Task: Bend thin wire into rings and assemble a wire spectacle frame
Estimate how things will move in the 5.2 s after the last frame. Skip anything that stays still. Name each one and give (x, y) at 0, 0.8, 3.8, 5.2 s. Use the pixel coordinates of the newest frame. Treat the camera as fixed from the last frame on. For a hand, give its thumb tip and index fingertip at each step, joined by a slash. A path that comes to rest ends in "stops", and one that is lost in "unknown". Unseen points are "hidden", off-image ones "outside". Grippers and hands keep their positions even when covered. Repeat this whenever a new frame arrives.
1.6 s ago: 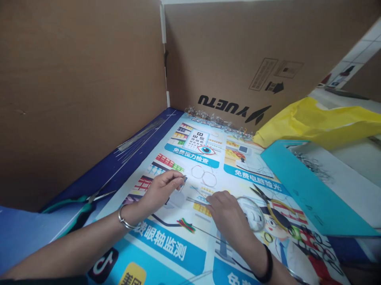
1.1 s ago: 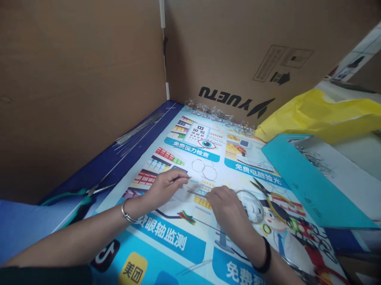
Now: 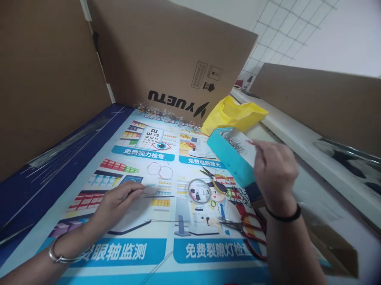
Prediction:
red and green scrap bundle: (250, 142) (275, 153) hidden hidden
short thin silver wire: (148, 187) (149, 189) hidden (167, 220)
right hand: (257, 151)/(249, 144) (285, 155)/(275, 151) (280, 239)/(274, 232) (178, 222)/(172, 227)

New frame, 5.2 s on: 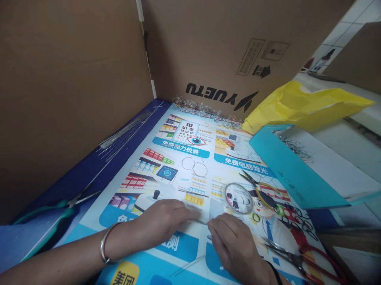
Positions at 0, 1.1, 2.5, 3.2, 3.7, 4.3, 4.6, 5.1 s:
short thin silver wire: (201, 222) (200, 232) (198, 239) (207, 207) (213, 203) (226, 206) (225, 208) (229, 207)
left hand: (185, 220)/(202, 217) (195, 242)/(192, 253) (191, 247)/(185, 251) (185, 209)/(187, 212) (182, 212)/(180, 217) (185, 205)/(184, 213) stops
right hand: (215, 228)/(207, 230) (210, 253)/(197, 237) (212, 244)/(201, 242) (228, 214)/(218, 211) (227, 214)/(221, 217) (236, 216)/(230, 226) (236, 217)/(231, 228) (237, 219)/(233, 228)

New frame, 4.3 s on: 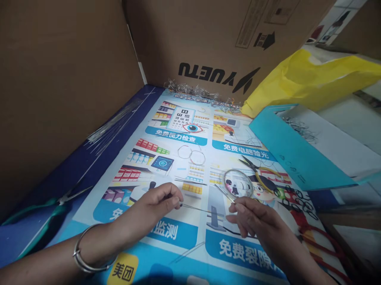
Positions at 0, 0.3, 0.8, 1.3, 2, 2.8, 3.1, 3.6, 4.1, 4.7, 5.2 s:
short thin silver wire: (224, 194) (224, 195) (228, 195) (224, 196) (223, 195) (225, 197) (223, 194) (218, 193) (211, 180) (203, 166) (205, 167)
left hand: (180, 196)/(180, 204) (181, 196)/(181, 204) (181, 198)/(180, 205) (182, 198)/(181, 205) (182, 199)/(181, 205) (181, 199)/(180, 204) (186, 209)/(188, 211) (182, 204)/(185, 209) (181, 207)/(183, 207) (176, 184)/(178, 187) (182, 180)/(182, 183)

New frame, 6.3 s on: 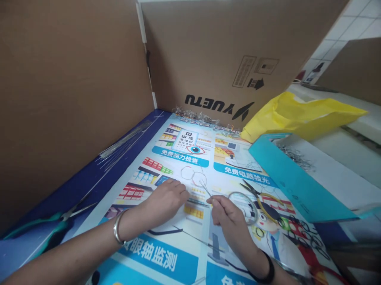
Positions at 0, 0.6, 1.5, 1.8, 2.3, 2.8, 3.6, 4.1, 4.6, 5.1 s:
short thin silver wire: (206, 189) (208, 184) (208, 187) (208, 187) (194, 208) (192, 218) (192, 219) (192, 216) stops
left hand: (182, 197)/(183, 202) (166, 193)/(171, 197) (169, 204)/(177, 198) (170, 202)/(177, 198) (178, 229)/(182, 230) (181, 225)/(178, 226) (180, 218)/(184, 223) (177, 215)/(181, 221) (179, 213)/(183, 217) (178, 210)/(182, 214)
right hand: (213, 199)/(207, 203) (218, 201)/(211, 207) (215, 201)/(210, 207) (216, 201)/(209, 206) (208, 216)/(201, 216) (208, 222)/(199, 221) (204, 221)/(196, 220) (203, 218)/(197, 220) (203, 218)/(197, 219) (204, 220)/(196, 223)

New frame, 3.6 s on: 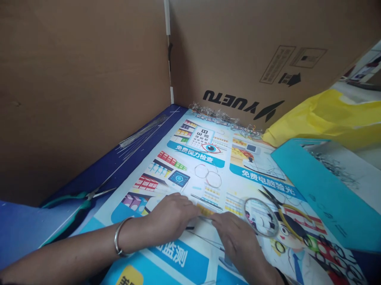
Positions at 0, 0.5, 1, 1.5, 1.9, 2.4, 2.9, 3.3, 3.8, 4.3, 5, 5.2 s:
short thin silver wire: (205, 219) (205, 216) (205, 216) (205, 216) (205, 202) (205, 209) (205, 209) (205, 209) (208, 217) (208, 224) stops
left hand: (192, 216)/(197, 221) (190, 212)/(193, 219) (192, 210)/(196, 215) (191, 208)/(195, 213) (180, 187)/(183, 192) (155, 163)/(157, 165) (155, 162)/(156, 165) (153, 159)/(154, 163) (194, 219)/(192, 222) (197, 235)/(197, 237) stops
right hand: (218, 223)/(209, 220) (217, 221)/(210, 221) (218, 221)/(211, 220) (218, 223)/(210, 224) (218, 220)/(212, 209) (218, 222)/(211, 217) (218, 223)/(211, 217) (219, 223)/(211, 217) (225, 230)/(212, 219) (217, 237)/(208, 235) (216, 232)/(210, 241) (216, 233)/(211, 244)

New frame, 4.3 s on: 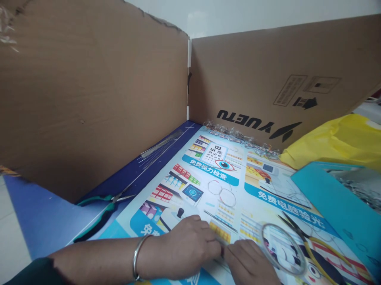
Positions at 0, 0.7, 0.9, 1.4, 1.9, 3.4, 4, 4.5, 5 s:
short thin silver wire: (223, 245) (222, 245) (222, 245) (222, 243) (221, 241) (229, 225) (229, 223) (237, 215) (237, 218)
left hand: (211, 255)/(212, 257) (213, 254)/(212, 255) (213, 257)/(213, 257) (209, 252)/(211, 255) (206, 248)/(210, 252) (197, 191)/(197, 193) (180, 152)/(180, 155) (166, 157)/(166, 158) (160, 158)/(158, 153)
right hand: (233, 259)/(223, 257) (232, 254)/(225, 264) (232, 256)/(226, 268) (230, 253)/(226, 267) (232, 252)/(226, 263) (243, 239)/(237, 236) (244, 236)/(237, 230) (246, 237)/(242, 232) (244, 237)/(242, 231)

